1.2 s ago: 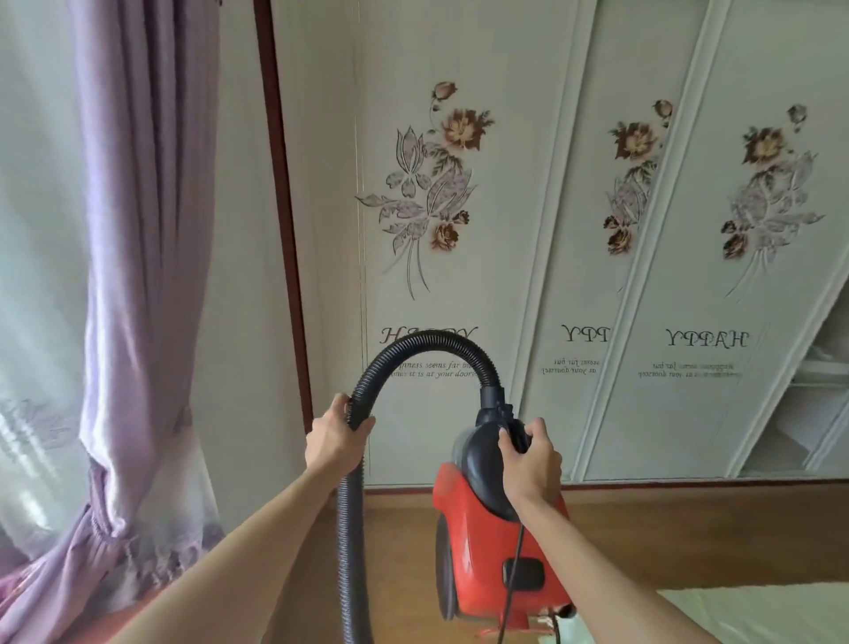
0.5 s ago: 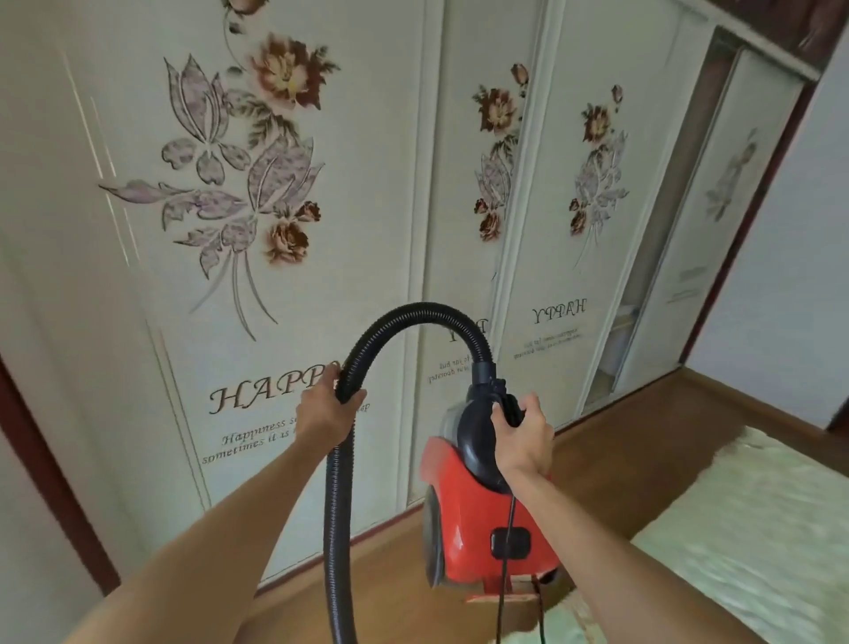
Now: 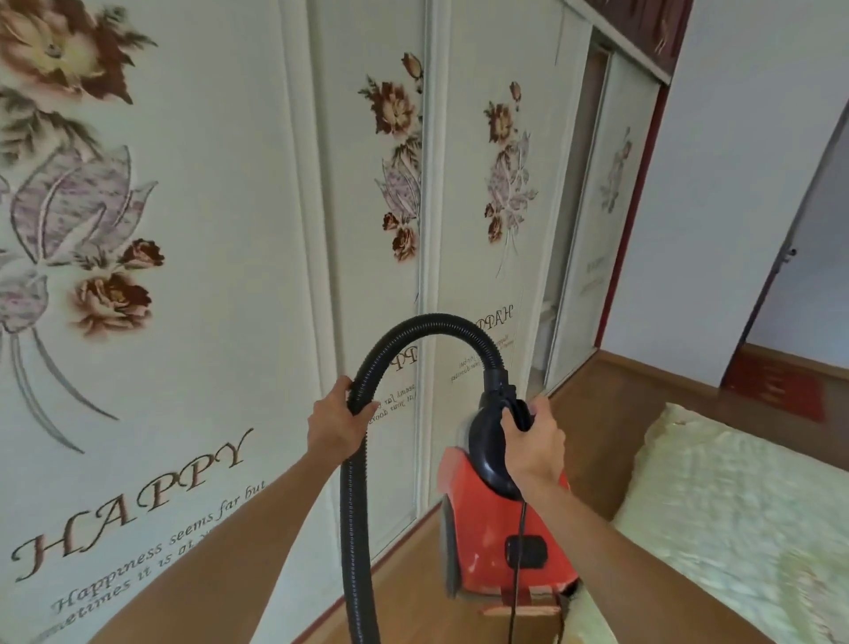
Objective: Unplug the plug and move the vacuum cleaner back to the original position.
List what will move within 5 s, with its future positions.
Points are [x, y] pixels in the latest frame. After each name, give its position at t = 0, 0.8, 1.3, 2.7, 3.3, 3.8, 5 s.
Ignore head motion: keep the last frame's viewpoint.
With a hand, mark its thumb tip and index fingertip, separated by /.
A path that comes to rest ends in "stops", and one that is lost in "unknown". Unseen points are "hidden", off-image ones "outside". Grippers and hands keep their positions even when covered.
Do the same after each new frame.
red canister vacuum cleaner with black hose: [501, 507] [526, 382] [546, 346] [627, 306] [659, 289] [676, 280] [667, 281]
left hand: [375, 399]/[357, 390] [462, 315]/[452, 311] [507, 289]/[500, 285] [599, 271]/[593, 270] [631, 259]/[625, 258] [643, 257]/[637, 256] [640, 266]/[636, 266]
right hand: [511, 408]/[521, 419] [543, 332]/[547, 336] [571, 306]/[575, 311] [647, 280]/[649, 282] [676, 263]/[679, 267] [686, 259]/[689, 262] [676, 268]/[678, 271]

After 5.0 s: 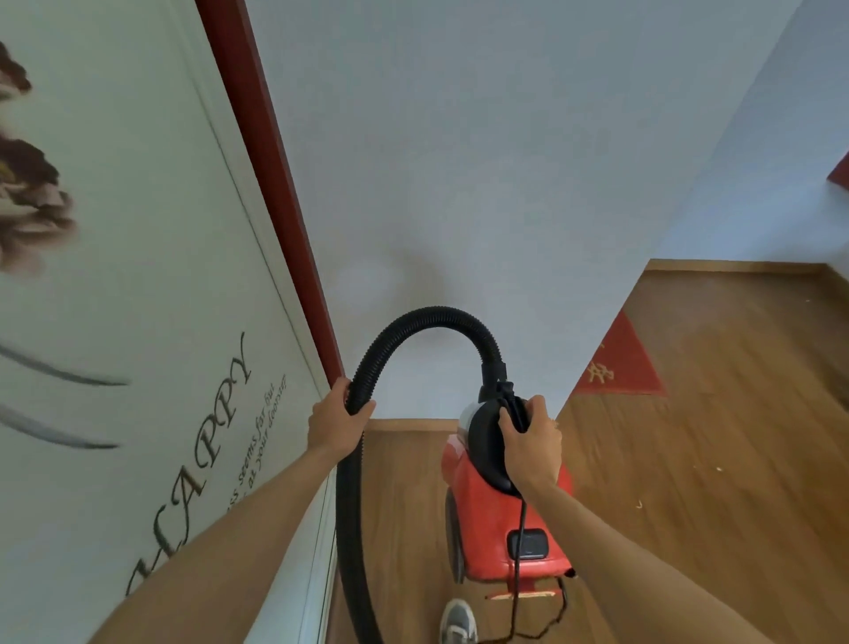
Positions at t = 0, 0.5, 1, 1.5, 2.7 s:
red canister vacuum cleaner with black hose: [504, 499] [488, 461] [466, 490] [457, 483] [455, 480]
left hand: [375, 399]/[359, 388] [384, 421]/[375, 418] [396, 445]/[388, 442] [401, 445]/[394, 437] [406, 449]/[390, 426]
right hand: [508, 407]/[519, 419] [480, 420]/[486, 419] [469, 455]/[476, 460] [462, 451]/[469, 455] [460, 459]/[468, 459]

